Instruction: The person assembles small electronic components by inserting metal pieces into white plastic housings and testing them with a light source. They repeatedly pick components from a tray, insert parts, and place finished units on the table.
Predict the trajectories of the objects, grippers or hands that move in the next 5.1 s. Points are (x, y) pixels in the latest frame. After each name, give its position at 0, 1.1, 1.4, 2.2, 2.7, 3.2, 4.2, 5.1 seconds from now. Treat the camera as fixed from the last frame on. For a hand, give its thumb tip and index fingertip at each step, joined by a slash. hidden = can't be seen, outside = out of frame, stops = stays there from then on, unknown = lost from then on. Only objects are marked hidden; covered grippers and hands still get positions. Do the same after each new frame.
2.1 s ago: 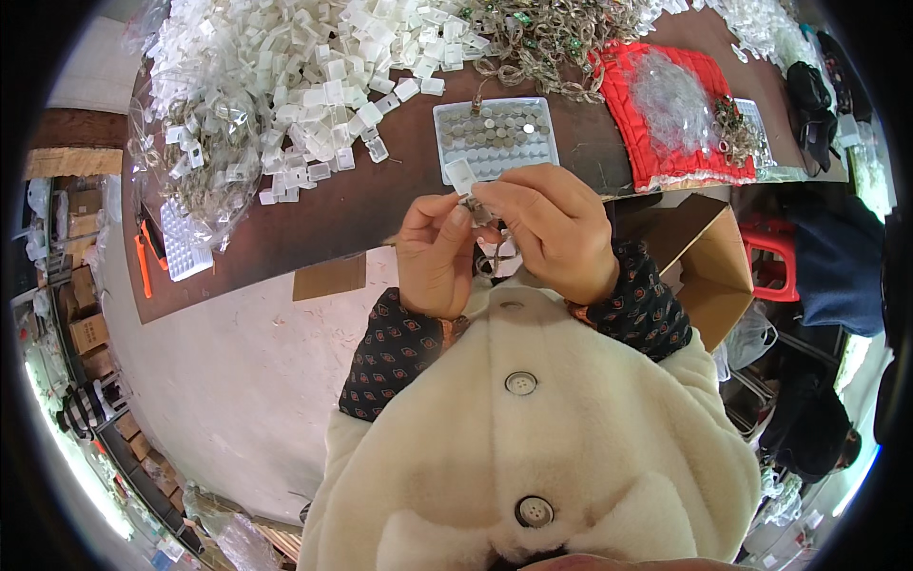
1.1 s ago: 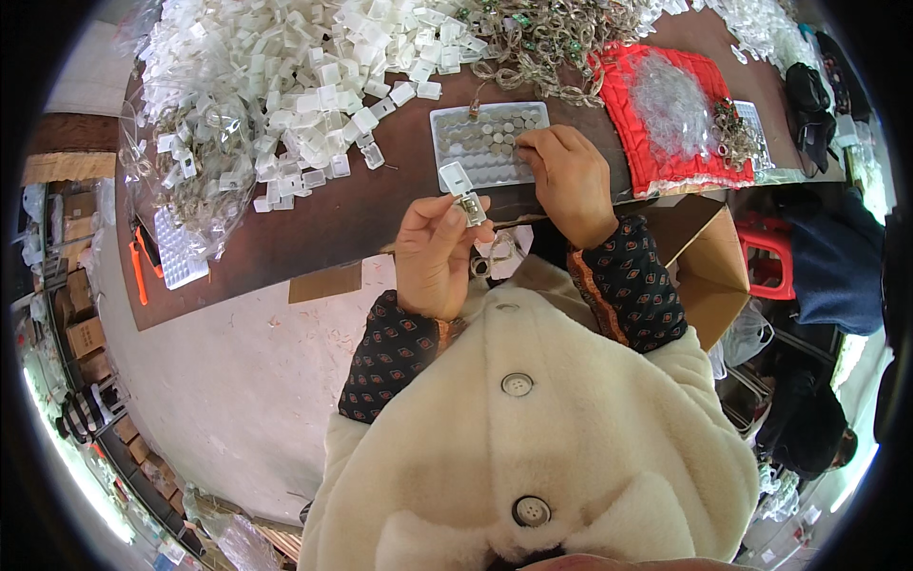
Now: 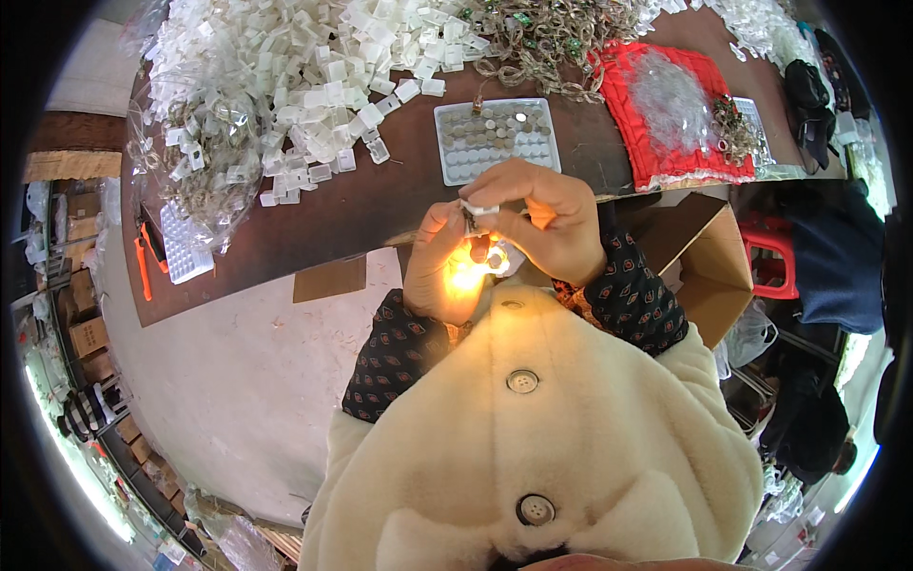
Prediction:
white plastic housing with light string: (478, 211) (220, 171) (488, 193) (525, 217) (455, 194) (439, 221) hidden hidden
coiled light string with circuit board: (478, 103) (478, 103) (478, 103) (478, 103) (478, 103) (487, 106) (509, 209) (477, 222)
left hand: (442, 216)/(459, 221) (202, 181)/(229, 158) (473, 191)/(484, 194) (503, 212)/(505, 203) (423, 194)/(443, 166) (430, 196)/(451, 186) (507, 214)/(499, 185) (451, 202)/(464, 203)
right hand: (483, 215)/(472, 194) (659, 172)/(665, 162) (671, 159)/(671, 156) (549, 208)/(548, 196) (510, 116)/(500, 93) (490, 111)/(488, 98) (527, 208)/(522, 203) (504, 225)/(492, 208)

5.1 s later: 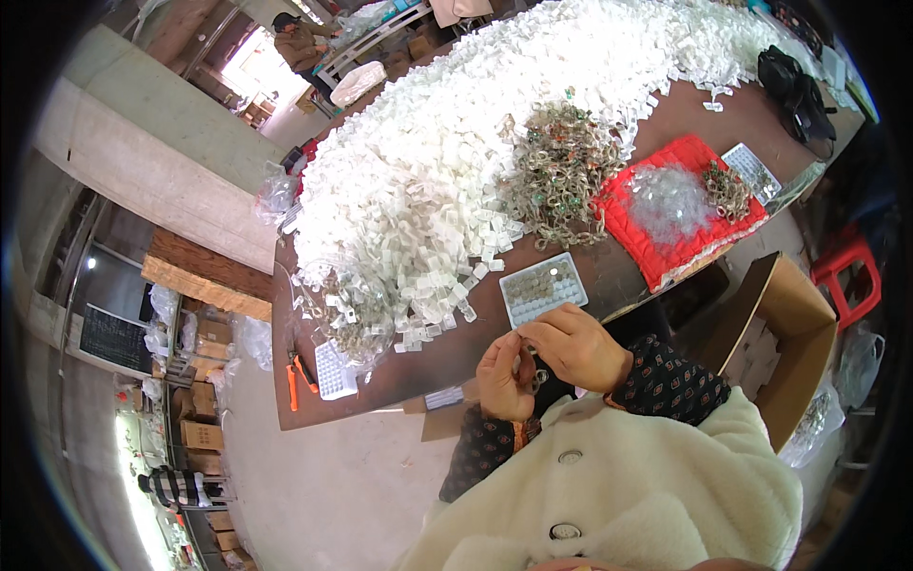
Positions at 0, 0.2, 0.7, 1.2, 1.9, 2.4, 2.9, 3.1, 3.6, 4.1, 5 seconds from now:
white hinged plastic housing: (465, 308) (465, 308) (465, 308) (467, 322) (524, 343) (506, 340) (498, 340) (493, 350) (483, 344) (489, 344) (508, 332)
coiled light string with circuit board: (528, 347) (528, 345) (530, 341) (532, 335) (526, 332) (523, 342) (516, 346) hidden hidden hidden (535, 371)
left hand: (514, 338)/(525, 338) (521, 337)/(534, 337) (476, 325)/(463, 324) (464, 324)/(469, 332) (525, 349)/(523, 335) (506, 358)/(501, 347) (519, 361)/(498, 352) (510, 361)/(507, 358) (495, 358)/(483, 356) (501, 361)/(493, 354) (499, 345)/(509, 338)
right hand: (538, 344)/(525, 333) (542, 341)/(528, 334) (546, 342)/(534, 335) (545, 340)/(539, 332) (534, 337)/(527, 326) (536, 349)/(529, 339) (531, 346)/(521, 340) (523, 351)/(517, 344) (515, 361)/(503, 346) (521, 355)/(519, 340) (577, 291)/(568, 281)

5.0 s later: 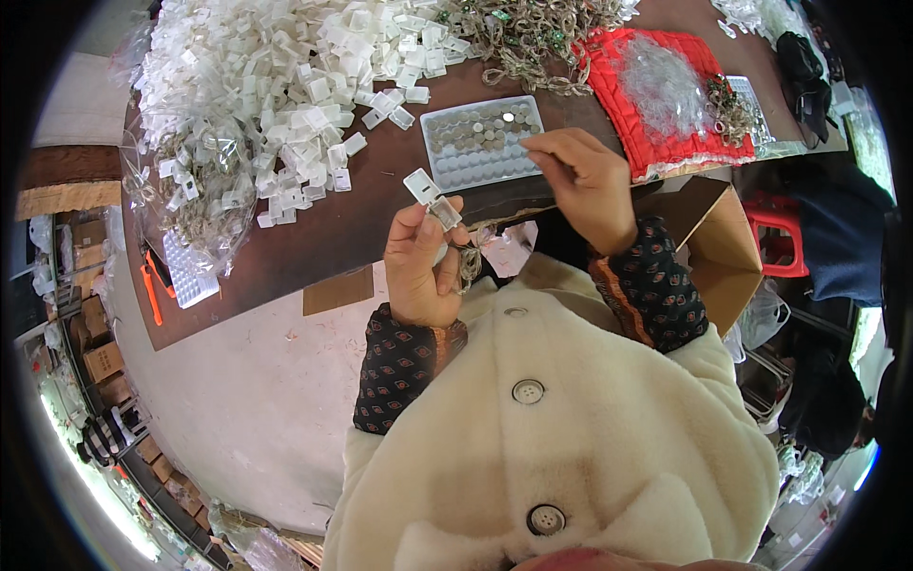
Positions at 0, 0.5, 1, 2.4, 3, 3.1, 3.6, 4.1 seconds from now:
white hinged plastic housing: (434, 200) (434, 199) (437, 205) (438, 198) (440, 199) (440, 200) (451, 215) (457, 233)
coiled light string with circuit board: (469, 260) (469, 254) (464, 258) (463, 256) (471, 262) (470, 264) (485, 277) (479, 290)
left hand: (418, 218)/(431, 208) (420, 222)/(429, 207) (433, 233)/(425, 212) (421, 216)/(429, 204) (428, 223)/(430, 210) (428, 227)/(432, 213) (427, 231)/(443, 220) (436, 237)/(458, 223)
right hand: (540, 154)/(532, 138) (502, 154)/(498, 143) (484, 218)/(478, 203) (489, 152)/(476, 137) (468, 203)/(461, 193) (470, 206)/(460, 196) (479, 208)/(464, 176) (480, 252)/(465, 240)

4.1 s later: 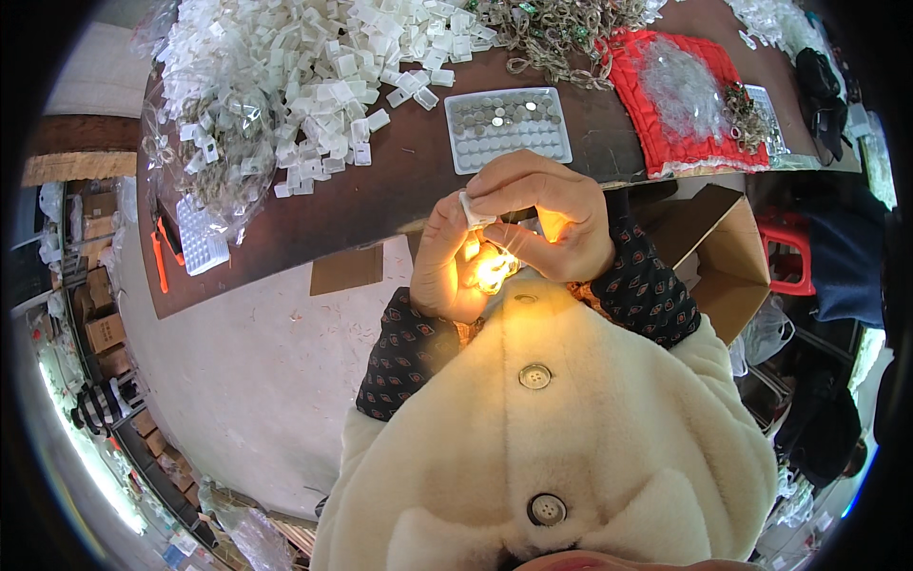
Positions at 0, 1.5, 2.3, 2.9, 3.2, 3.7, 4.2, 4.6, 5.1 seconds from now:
white hinged plastic housing: (475, 210) hidden (510, 187) (420, 194) (396, 217) hidden hidden hidden hidden
white hinged plastic housing: hidden hidden (423, 97) (423, 97) (423, 85) (403, 173) (416, 168) stops
coiled light string with circuit board: (492, 268) (168, 37) (524, 237) (448, 241) (429, 236) hidden hidden hidden hidden
right hand: (497, 230)/(483, 214) (665, 141)/(664, 134) (532, 180)/(531, 164) (460, 125)/(461, 118) (432, 108)/(439, 98) (488, 28)/(490, 17) outside outside outside

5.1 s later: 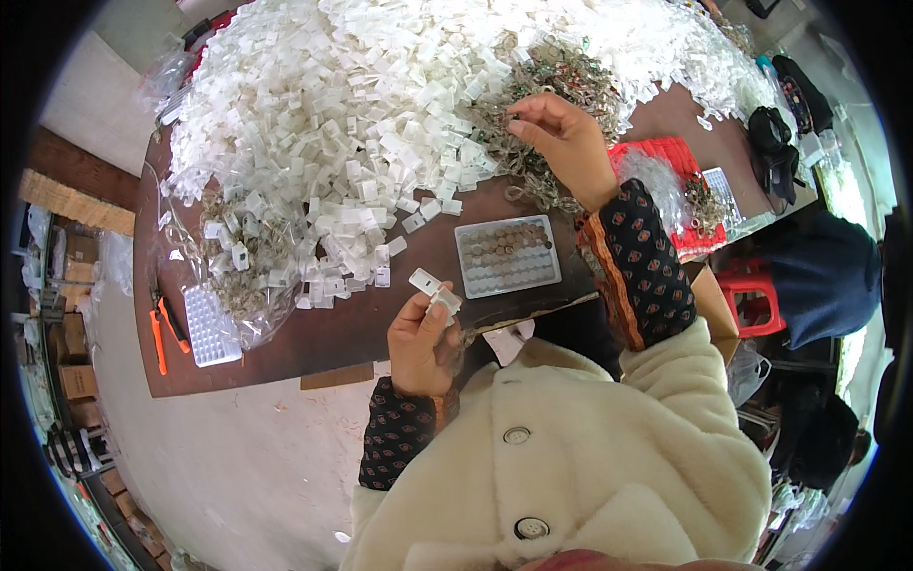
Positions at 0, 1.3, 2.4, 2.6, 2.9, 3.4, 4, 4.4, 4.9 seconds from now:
white hinged plastic housing: (435, 291) (432, 342) (423, 329) (425, 320) (433, 323) (445, 315) (451, 313) (448, 311) (454, 304)
coiled light string with circuit board: (514, 120) (460, 328) (460, 340) (463, 335) (481, 334) (480, 352) (483, 349) stops
left hand: (439, 303)/(444, 285) (454, 353)/(434, 311) (441, 343)/(418, 321) (440, 339)/(418, 327) (445, 341)/(420, 332) (444, 335)/(439, 319) (449, 333)/(444, 320) (448, 331)/(440, 318) (446, 325)/(448, 309)
right hand: (515, 125)/(510, 112) (477, 332)/(463, 317) (470, 347)/(461, 336) (469, 342)/(460, 331) (483, 333)/(483, 327) (490, 353)/(486, 335) (507, 249)/(504, 237) (499, 258)/(490, 246) (499, 299)/(488, 288)

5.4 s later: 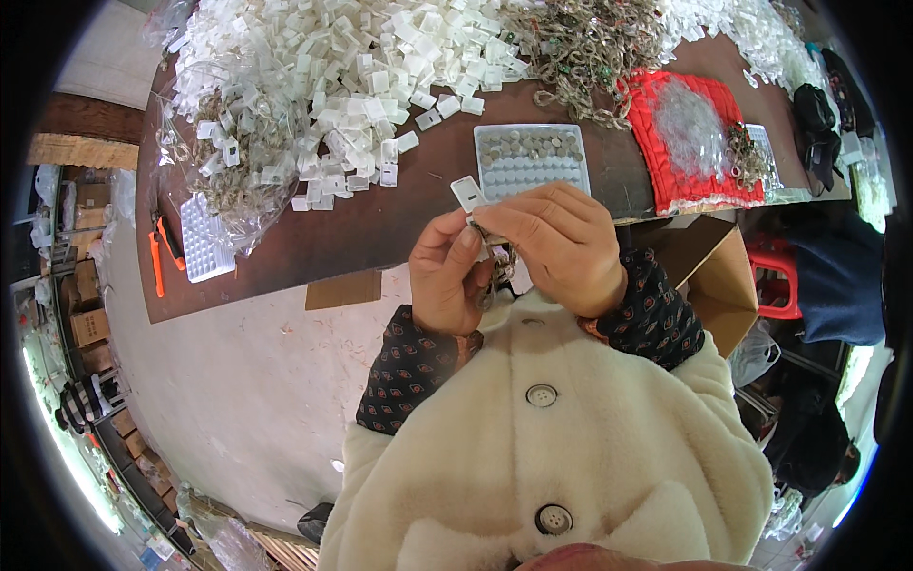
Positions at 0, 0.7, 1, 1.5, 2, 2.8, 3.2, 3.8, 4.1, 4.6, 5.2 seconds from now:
white hinged plastic housing: (472, 204) (454, 203) (460, 205) (469, 219) (480, 240) (527, 223) (559, 230) (562, 235) (547, 236) (553, 231) (541, 240)
coiled light string with circuit board: (499, 266) (484, 255) (491, 262) (489, 283) (483, 296) (519, 277) (551, 278) (565, 289) (544, 286) (557, 275) (542, 280)
left hand: (463, 230)/(470, 216) (443, 220)/(452, 211) (448, 227)/(455, 218) (458, 244)/(468, 228) (461, 238)/(490, 213) (498, 218)/(531, 210) (551, 224)/(557, 219) (547, 234)/(553, 217) (531, 234)/(539, 217) (535, 238)/(536, 220) (520, 237)/(523, 218)
right hand: (513, 238)/(491, 212) (498, 167)/(485, 152) (489, 212)/(481, 203) (496, 231)/(491, 199) (498, 261)/(486, 243) (549, 250)/(553, 224) (626, 221)/(629, 203) (674, 181)/(677, 174) (686, 172)/(689, 168) (575, 221)/(572, 211) (559, 226)/(557, 222)

